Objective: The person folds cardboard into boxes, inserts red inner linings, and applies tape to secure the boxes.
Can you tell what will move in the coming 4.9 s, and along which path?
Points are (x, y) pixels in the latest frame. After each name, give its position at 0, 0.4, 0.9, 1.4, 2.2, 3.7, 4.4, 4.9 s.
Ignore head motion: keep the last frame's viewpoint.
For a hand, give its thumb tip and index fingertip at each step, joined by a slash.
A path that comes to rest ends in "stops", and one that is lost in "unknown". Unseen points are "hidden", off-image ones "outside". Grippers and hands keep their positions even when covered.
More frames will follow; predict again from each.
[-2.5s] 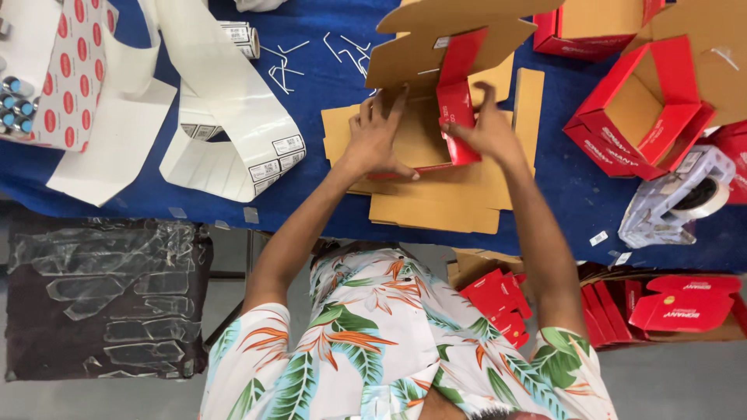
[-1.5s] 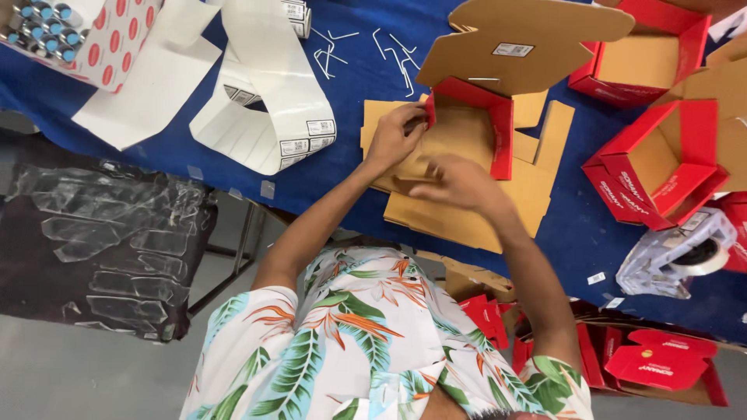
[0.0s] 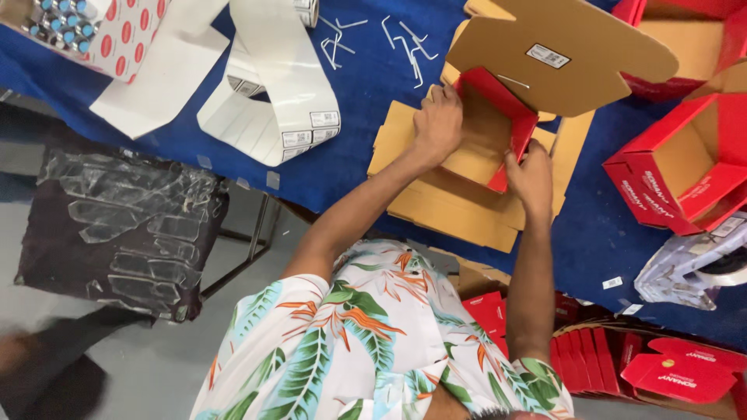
red and brown cardboard box: (488, 128) (520, 138) (713, 210) (706, 173) (732, 180) outside stops
white strip of barcode labels: (292, 82) (292, 82) (292, 82) (292, 82) (292, 82) (324, 96) (327, 91) (326, 89)
small white barcode label: hidden hidden hidden hidden hidden hidden (365, 126) (541, 59)
left hand: (449, 114)/(445, 97) (487, 96)/(489, 88) (721, 176)/(713, 151) (712, 187)/(727, 157) (690, 167)/(711, 149) (340, 122)/(347, 120) (328, 111)/(331, 106) (342, 141)/(330, 125)
right hand: (512, 157)/(519, 153) (539, 165)/(557, 155) outside outside outside (354, 136)/(351, 120) (372, 133)/(377, 125) (536, 55)/(548, 44)

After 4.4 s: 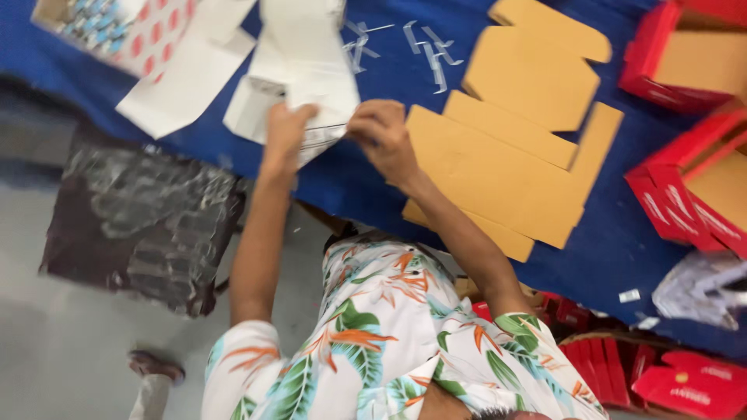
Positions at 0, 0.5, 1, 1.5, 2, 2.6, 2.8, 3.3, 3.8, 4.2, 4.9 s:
white strip of barcode labels: (315, 87) (314, 85) (324, 73) stops
small white barcode label: (348, 126) (532, 69) (532, 73) (544, 67) (566, 68) stops
small metal hex key: hidden (372, 34) (372, 34) (398, 29) (534, 86) (540, 101) (540, 102) (537, 101) (534, 100) (535, 93) (540, 82)
piece of clear tape: hidden hidden hidden hidden hidden hidden hidden (688, 304) (631, 294) (647, 234) (551, 74)
left hand: (315, 108)/(319, 103) (323, 140)/(312, 123) (369, 57)/(354, 46) (402, 44)/(401, 41) (531, 83)/(530, 84) (526, 98)/(521, 96) (526, 99)/(522, 95) (525, 98)/(520, 95) (527, 97)/(522, 94) (532, 89)/(527, 82) (558, 62)/(550, 58)
right hand: (355, 133)/(360, 126) (528, 64)/(541, 55) (542, 73)/(569, 36) (535, 80)/(565, 41) (599, 217)/(617, 200) (712, 305)/(691, 308) (702, 291)/(687, 296) (693, 320)/(692, 319) (662, 292)/(654, 291) (652, 253)/(637, 246) (556, 78)/(570, 78)

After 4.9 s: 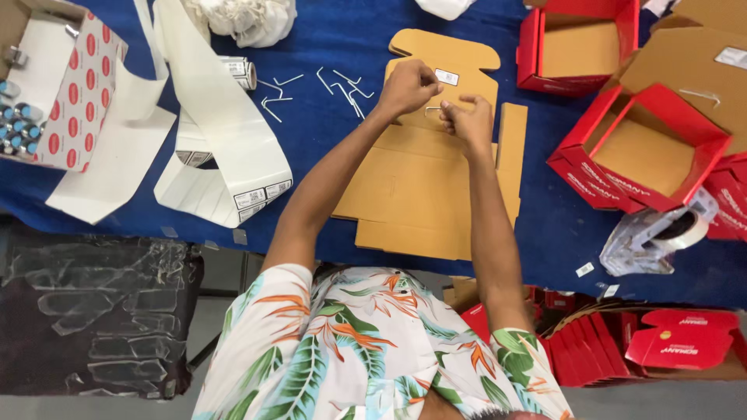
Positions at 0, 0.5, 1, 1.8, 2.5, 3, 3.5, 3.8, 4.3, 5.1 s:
red and brown cardboard box: (430, 157) (430, 157) (430, 157) (444, 155) (421, 158) (418, 166) (415, 170) (423, 175) (414, 159) (422, 166)
piece of clear tape: (439, 100) (434, 117) (440, 113) (440, 113) hidden hidden hidden hidden hidden hidden
left hand: (441, 88)/(434, 87) (433, 98)/(410, 56) (411, 74)/(406, 54) (403, 136)/(391, 128) (377, 205)/(396, 125) (382, 203)/(396, 124) (386, 211)/(399, 134) (389, 217)/(403, 143) (389, 208)/(394, 127) (404, 210)/(394, 131)
right hand: (445, 102)/(459, 97) (435, 126)/(461, 108) (445, 160)/(460, 114) (470, 219)/(456, 206) (464, 210)/(451, 202) (480, 139)/(472, 137) (487, 165)/(509, 153) (501, 153)/(518, 117) (427, 183)/(452, 150) (452, 172)/(462, 147)

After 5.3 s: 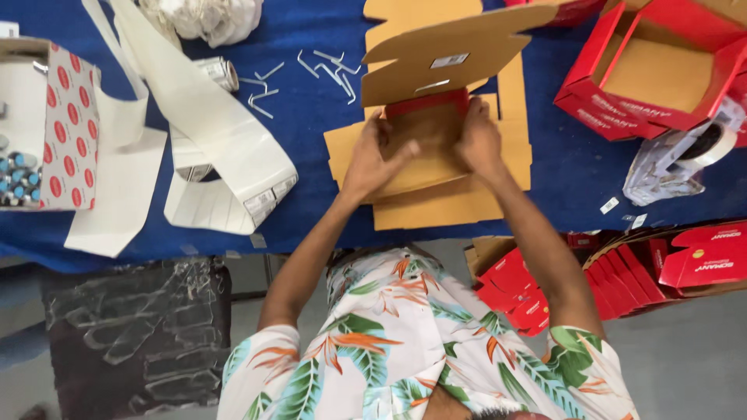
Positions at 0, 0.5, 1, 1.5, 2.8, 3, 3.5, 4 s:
red and brown cardboard box: (427, 138) (422, 140) (395, 156) (419, 154) outside outside outside outside
left hand: (412, 151)/(384, 112) (373, 128)/(380, 121) (352, 128)/(330, 108) (409, 139)/(382, 127) (613, 41)/(608, 27) (610, 43)/(601, 33) (618, 41)/(606, 31) (624, 46)/(610, 26)
right hand: (471, 127)/(478, 101) (388, 170)/(398, 161) (390, 164)/(379, 131) (426, 142)/(423, 119) (731, 91)/(728, 85) (676, 117)/(716, 95) (687, 106)/(728, 88) (673, 121)/(699, 113)

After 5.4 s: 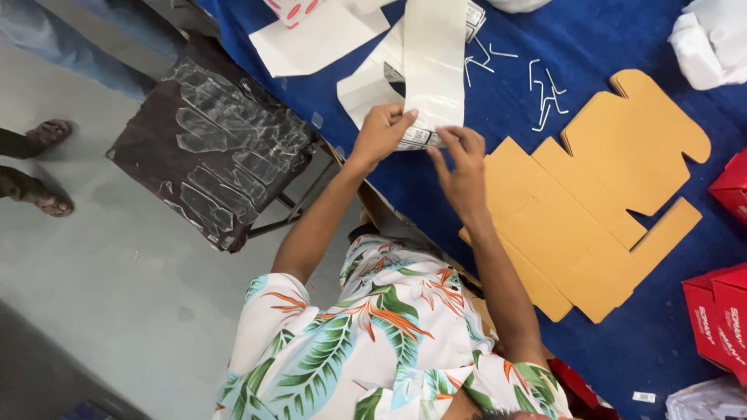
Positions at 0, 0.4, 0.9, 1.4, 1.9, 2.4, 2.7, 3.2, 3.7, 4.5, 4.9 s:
white strip of barcode labels: (434, 82) (445, 76) (479, 61) (444, 68) stops
small white barcode label: hidden hidden (454, 125) (670, 125) (625, 117) (657, 136) stops
small metal hex key: (532, 72) (532, 72) (532, 72) (532, 72) (532, 72) (544, 57) (549, 33) (619, 148) (615, 162) stops
piece of clear tape: hidden hidden hidden hidden hidden hidden hidden hidden hidden outside (655, 412)
left hand: (416, 111)/(419, 120) (407, 112)/(413, 130) (436, 102)/(441, 115) (414, 103)/(403, 74) (494, 127)/(503, 113) (547, 59)/(538, 52) (544, 41)/(540, 31) (612, 144)/(612, 140) (609, 156)/(606, 152) stops
right hand: (431, 150)/(439, 131) (416, 135)/(417, 124) (450, 136)/(453, 121) (660, 121)/(666, 121) (620, 108)/(675, 85) (628, 206)/(657, 182) (632, 272)/(650, 267) (640, 386)/(651, 387) outside outside (673, 419)/(661, 418)

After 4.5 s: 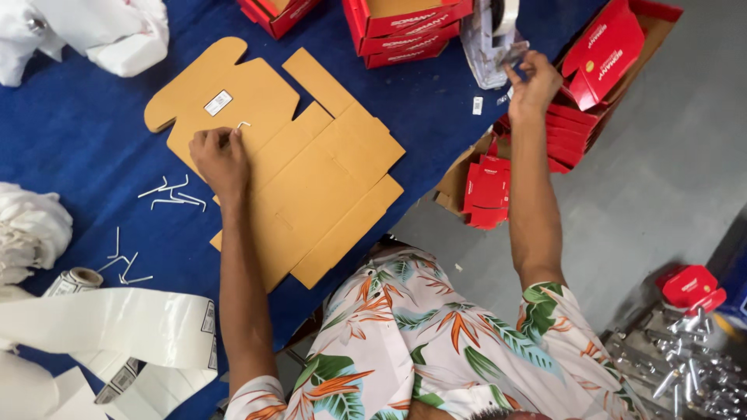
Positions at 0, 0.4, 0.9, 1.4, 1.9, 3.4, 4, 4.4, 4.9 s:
small metal hex key: (242, 125) (242, 124) (236, 125) (240, 121) (237, 116) (227, 114) (229, 115) (236, 116) (236, 116)
piece of clear tape: (514, 56) (504, 75) (505, 54) (491, 72) (437, 86) (225, 110) (234, 120) (241, 119) (241, 119)
left hand: (236, 131)/(233, 135) (236, 129)/(232, 132) (232, 130)/(229, 136) (235, 129)/(231, 133) (229, 123)/(226, 123) (220, 101)/(214, 103) (222, 105)/(166, 93) (191, 101)/(171, 93) (256, 193)/(221, 179)
right hand: (532, 57)/(529, 57) (510, 61)/(509, 70) (510, 45)/(508, 63) (503, 56)/(492, 75) (465, 73)/(443, 95) (229, 108)/(243, 81) (239, 116)/(250, 86) (282, 137)/(255, 94) (366, 237)/(327, 204)

